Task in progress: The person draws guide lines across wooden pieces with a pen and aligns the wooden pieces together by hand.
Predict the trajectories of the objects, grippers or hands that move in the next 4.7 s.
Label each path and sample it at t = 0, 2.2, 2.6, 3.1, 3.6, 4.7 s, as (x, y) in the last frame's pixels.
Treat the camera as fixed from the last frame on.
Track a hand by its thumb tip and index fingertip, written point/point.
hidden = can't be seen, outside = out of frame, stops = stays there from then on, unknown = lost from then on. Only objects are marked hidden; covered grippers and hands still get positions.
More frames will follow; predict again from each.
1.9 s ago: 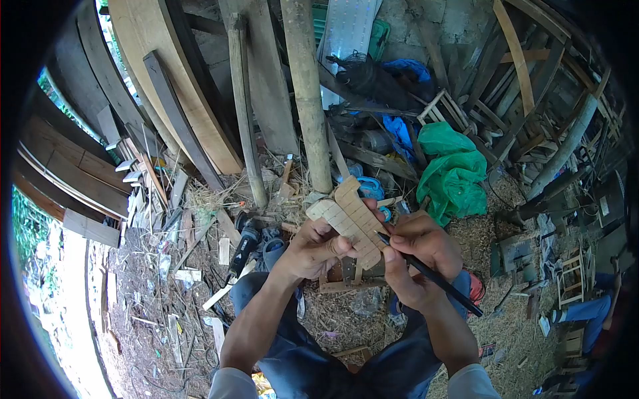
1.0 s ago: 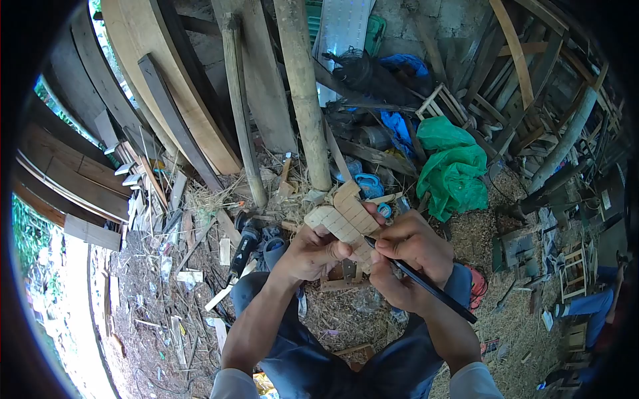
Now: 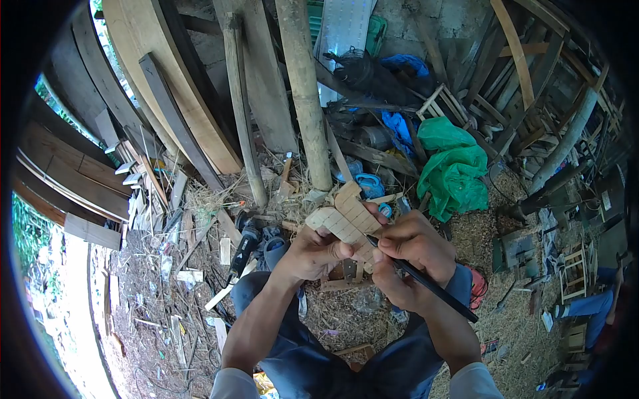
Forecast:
pale curved wooden piece with guide lines: (339, 229) (331, 223) (334, 225) (330, 222) stops
tan curved wooden piece with guide lines: (358, 215) (348, 209) stops
left hand: (349, 250)/(366, 201) (337, 241)/(353, 187) (341, 241)/(356, 189) unknown

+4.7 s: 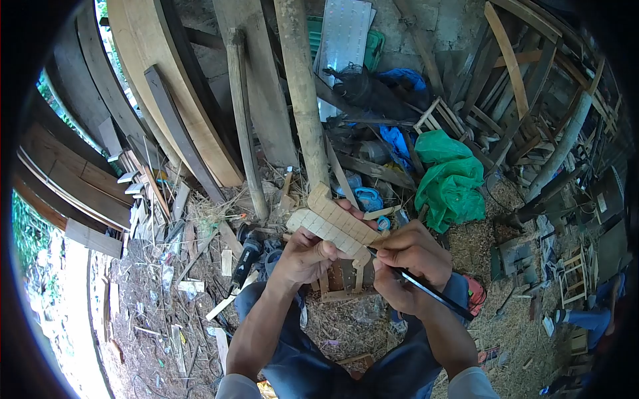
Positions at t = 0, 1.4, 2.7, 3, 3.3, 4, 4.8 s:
black pen: (421, 284) (425, 285) (421, 209) (435, 217) (416, 241) (416, 254) (413, 264)
pale curved wooden piece with guide lines: (329, 231) (325, 231) (357, 249) (338, 230) (336, 234) (343, 227) (342, 231)
tan curved wooden piece with guide lines: (345, 219) (341, 218) (373, 250) (353, 226) (349, 223) (355, 215) (355, 220)
left hand: (331, 249)/(345, 199) (326, 246)/(341, 197) (349, 248)/(379, 232) (334, 237)/(351, 212) (339, 242)/(347, 208) (349, 239)/(360, 203) (349, 246)/(360, 206)
right hand: (379, 263)/(388, 259) (382, 262)/(391, 260) (379, 226)/(371, 201) (405, 195)/(392, 190) (384, 231)/(387, 217) (384, 244)/(392, 236) (378, 250)/(386, 245)

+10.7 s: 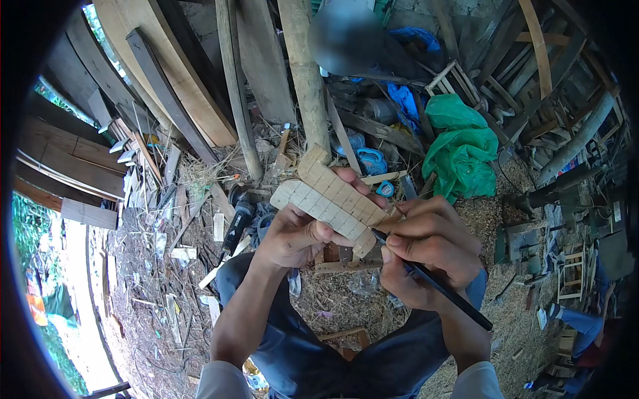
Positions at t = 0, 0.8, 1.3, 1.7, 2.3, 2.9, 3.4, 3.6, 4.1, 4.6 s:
black pen: (433, 279) (435, 277) (434, 277) (441, 276) (439, 279) (436, 281) (443, 217) (422, 202) (410, 231) (417, 229)
pale curved wooden piece with guide lines: (326, 210) (327, 210) (326, 209) (325, 209) (319, 207) (319, 207) (335, 185) (346, 182) (343, 228) (348, 236)
tan curved wooden piece with guide lines: (342, 194) (344, 193) (344, 193) (343, 193) (337, 192) (337, 192) (355, 178) (362, 177) (377, 227) (376, 216)
left hand: (332, 230)/(343, 167) (333, 232)/(345, 168) (334, 232)/(344, 168) (329, 233)/(350, 166) (318, 226)/(342, 161) (321, 226)/(336, 160) (329, 194)/(350, 156) (342, 185)/(356, 170) (343, 228)/(343, 230) (344, 223)/(345, 214)
right hand: (384, 252)/(397, 246) (387, 250)/(399, 243) (388, 251)/(399, 245) (393, 249)/(408, 243) (393, 252)/(405, 249) (392, 253)/(401, 249) (395, 194)/(389, 190) (382, 199)/(380, 195) (391, 237)/(390, 234) (394, 229)/(392, 225)

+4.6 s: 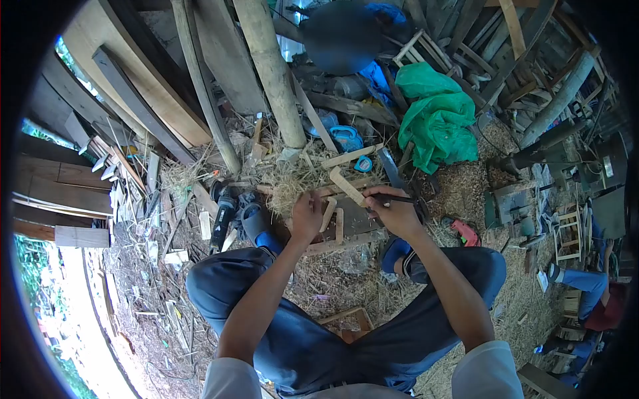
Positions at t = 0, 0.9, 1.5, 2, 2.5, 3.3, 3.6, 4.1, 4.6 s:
black pen: (393, 198) (373, 233) (363, 228) (385, 181) (391, 194) (412, 189) (416, 186) (425, 162) (392, 221)
pale curved wooden piece with guide lines: (327, 214) (312, 215) stops
tan curved wooden piece with guide lines: (348, 189) (351, 206) (347, 210) (325, 143) (308, 152) (328, 136) (332, 130) (360, 121) (361, 209)
small curved wooden piece: (339, 225) (339, 225) (326, 194) (288, 140) (274, 155) (272, 157) (257, 153) (292, 155) (344, 215)
left hand: (321, 201)/(320, 193) (317, 217)/(309, 209) (325, 205)/(321, 206) (297, 158)/(295, 144) (282, 166)/(292, 154) (264, 159)/(296, 155) (242, 154)/(283, 155) (284, 152)/(309, 151) (347, 219)/(339, 216)
right hand: (369, 200)/(366, 196) (367, 218)/(370, 211) (360, 225)/(363, 213) (344, 170)/(355, 144) (337, 173)/(344, 138) (364, 158)/(376, 127) (368, 152)/(382, 123) (385, 144)/(398, 124) (375, 219)/(381, 206)

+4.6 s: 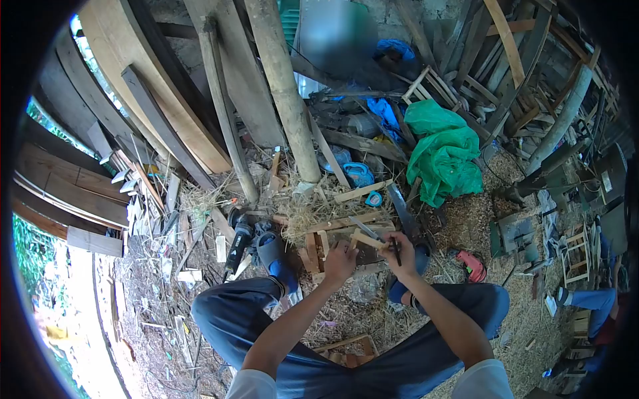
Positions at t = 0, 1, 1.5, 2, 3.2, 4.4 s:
black pen: (396, 251) (394, 205) (413, 201) (395, 206) (394, 210) (395, 212)
pale curved wooden piece with guide lines: (324, 242) (295, 203) (321, 176) (304, 189) (320, 196) (321, 196)
tan curved wooden piece with guide lines: (368, 240) (350, 185) (353, 176) (337, 192) (337, 199) (334, 201)
left hand: (355, 249)/(349, 247) (303, 197)/(304, 199) (320, 172)/(316, 165) (309, 181)/(307, 170) (320, 201)/(316, 181) (321, 204)/(317, 186)
right hand: (381, 250)/(386, 238) (369, 197)/(374, 183) (374, 187)/(381, 164) (359, 203)/(364, 180) (356, 208)/(362, 182) (355, 210)/(360, 181)

